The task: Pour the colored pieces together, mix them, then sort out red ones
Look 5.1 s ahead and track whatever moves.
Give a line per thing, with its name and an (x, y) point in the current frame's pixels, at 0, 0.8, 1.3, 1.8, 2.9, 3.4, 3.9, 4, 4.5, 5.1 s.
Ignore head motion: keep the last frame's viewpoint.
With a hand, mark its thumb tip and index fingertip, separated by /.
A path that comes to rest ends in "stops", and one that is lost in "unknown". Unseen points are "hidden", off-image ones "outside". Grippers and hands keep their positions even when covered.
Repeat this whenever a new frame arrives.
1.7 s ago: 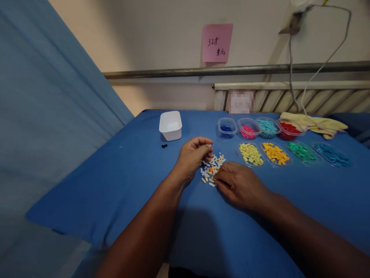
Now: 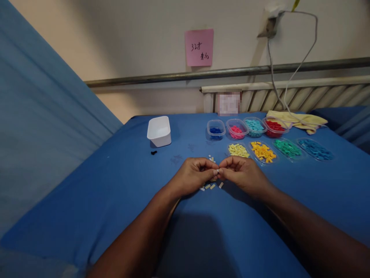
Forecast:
pile of small white and pale yellow pieces: (210, 184) (210, 184) (210, 184) (210, 184) (198, 175) (202, 176) (206, 179) stops
small white plastic piece: (217, 171) (191, 151) (213, 163) (214, 165) (190, 161) (191, 161) hidden hidden hidden hidden
left hand: (222, 173)/(220, 172) (194, 153)/(194, 150) (217, 165)/(217, 161) (219, 167)/(218, 166) (188, 162)/(192, 162) (190, 173)/(191, 175) (192, 166)/(195, 168) (193, 167)/(197, 169) (192, 172)/(197, 172) (198, 172)/(202, 169)
right hand: (217, 171)/(220, 170) (212, 157)/(208, 161) (218, 165)/(223, 163) (217, 167)/(222, 165) (199, 192)/(195, 169) (208, 227)/(196, 192) (216, 172)/(214, 174) stops

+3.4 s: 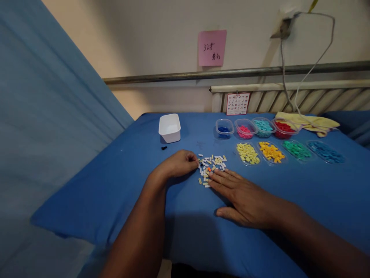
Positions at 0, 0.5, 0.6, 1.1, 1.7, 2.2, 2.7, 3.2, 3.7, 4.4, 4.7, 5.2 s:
small white plastic piece: hidden hidden hidden hidden hidden (217, 160) (222, 160) (223, 162) (217, 156) (205, 147) (205, 148) (226, 158)
left hand: (199, 166)/(199, 169) (201, 160)/(203, 163) (202, 162)/(205, 164) (200, 166)/(205, 166) (207, 165)/(210, 163) (220, 162)/(217, 159) (226, 162)/(222, 161) (228, 163)/(222, 162) (220, 157)/(217, 154) (206, 148)/(206, 145) (207, 149)/(207, 146) (230, 158)/(226, 157)
right hand: (217, 216)/(205, 184) (224, 167)/(221, 169) (222, 167)/(220, 169) (224, 168)/(220, 168) (222, 168)/(219, 168) (221, 161)/(222, 161) (222, 162)/(223, 161) (223, 163)/(222, 162) (218, 156)/(220, 157) (216, 166)/(210, 168) (215, 164)/(215, 169) (227, 156)/(228, 157)

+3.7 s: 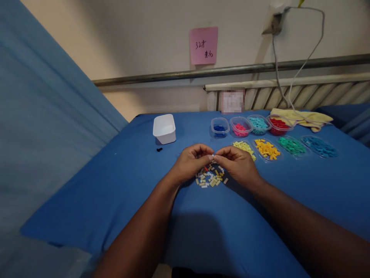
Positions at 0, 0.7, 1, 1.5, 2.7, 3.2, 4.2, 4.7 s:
small white plastic piece: (212, 157) (200, 148) (201, 149) (222, 158) (221, 158) (192, 141) hidden hidden
left hand: (215, 158)/(212, 155) (202, 149)/(202, 146) (202, 150)/(202, 147) (225, 159)/(222, 157) (225, 159)/(220, 155) (194, 139)/(193, 141) (197, 147)/(198, 144) (198, 147)/(199, 144)
right hand: (213, 157)/(216, 157) (212, 166)/(207, 168) (212, 165)/(212, 170) (222, 156)/(223, 157) (224, 159)/(220, 156) (226, 159)/(223, 157) (209, 160)/(210, 162) (205, 163)/(209, 166)

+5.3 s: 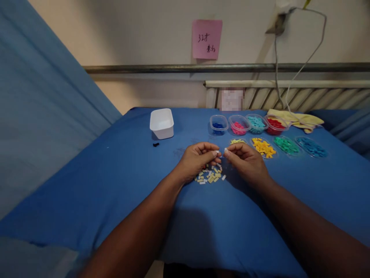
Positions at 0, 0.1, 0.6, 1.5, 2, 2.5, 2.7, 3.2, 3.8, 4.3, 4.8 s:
small white plastic piece: (216, 153) (219, 153) (223, 153) (192, 138) (193, 141) (222, 154) (222, 155) (223, 156) (223, 158) (206, 138) (189, 137)
left hand: (220, 153)/(218, 150) (224, 153)/(221, 152) (226, 154)/(222, 152) (193, 140)/(193, 138) (195, 141)/(195, 139) (225, 156)/(223, 153) (226, 155)/(224, 154) (227, 156)/(224, 155) (228, 159)/(224, 157) (206, 140)/(203, 140) (190, 140)/(189, 136)
right hand: (223, 154)/(226, 153) (223, 154)/(225, 153) (223, 155)/(224, 155) (207, 160)/(205, 162) (202, 155)/(205, 158) (227, 154)/(227, 154) (226, 155)/(225, 152) (225, 157)/(226, 156) (224, 157)/(226, 164) (225, 151)/(222, 160) (196, 164)/(197, 170)

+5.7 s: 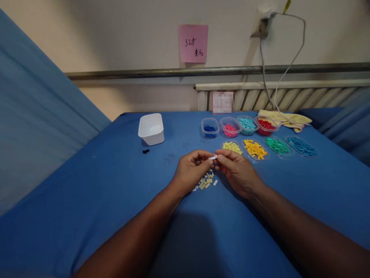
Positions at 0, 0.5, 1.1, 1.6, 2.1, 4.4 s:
small white plastic piece: (212, 158) (211, 158) (212, 162) (195, 164) hidden hidden
left hand: (217, 161)/(213, 158) (216, 160)/(212, 158) (215, 163)/(212, 162) (196, 164)/(196, 167) (199, 165)/(202, 154) unknown
right hand: (217, 156)/(216, 154) (214, 157)/(213, 157) (214, 162)/(212, 162) (221, 160)/(217, 160) (207, 188)/(201, 174) (221, 168)/(218, 166)

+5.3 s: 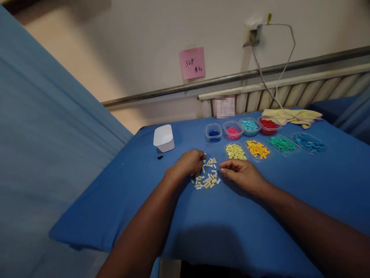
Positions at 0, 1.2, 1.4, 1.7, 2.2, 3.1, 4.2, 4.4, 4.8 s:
pile of small white and pale yellow pieces: (206, 175) (206, 175) (206, 175) (206, 175) (206, 175) (206, 175) (206, 175) (206, 175) (187, 177)
small white plastic piece: hidden (218, 166) (219, 166) (219, 166) (219, 168) (188, 149) hidden hidden hidden
left hand: (200, 164)/(205, 163) (221, 167)/(217, 166) (221, 168)/(218, 165) (220, 167)/(219, 166) (221, 169)/(219, 167) (188, 148)/(187, 153) (189, 151)/(190, 149) stops
right hand: (220, 171)/(219, 168) (218, 168)/(220, 167) (219, 168)/(220, 167) (218, 168)/(221, 168) (219, 169)/(221, 170) (219, 177)/(218, 178) (220, 178)/(216, 177) (216, 179)/(211, 171) (204, 186)/(199, 168)

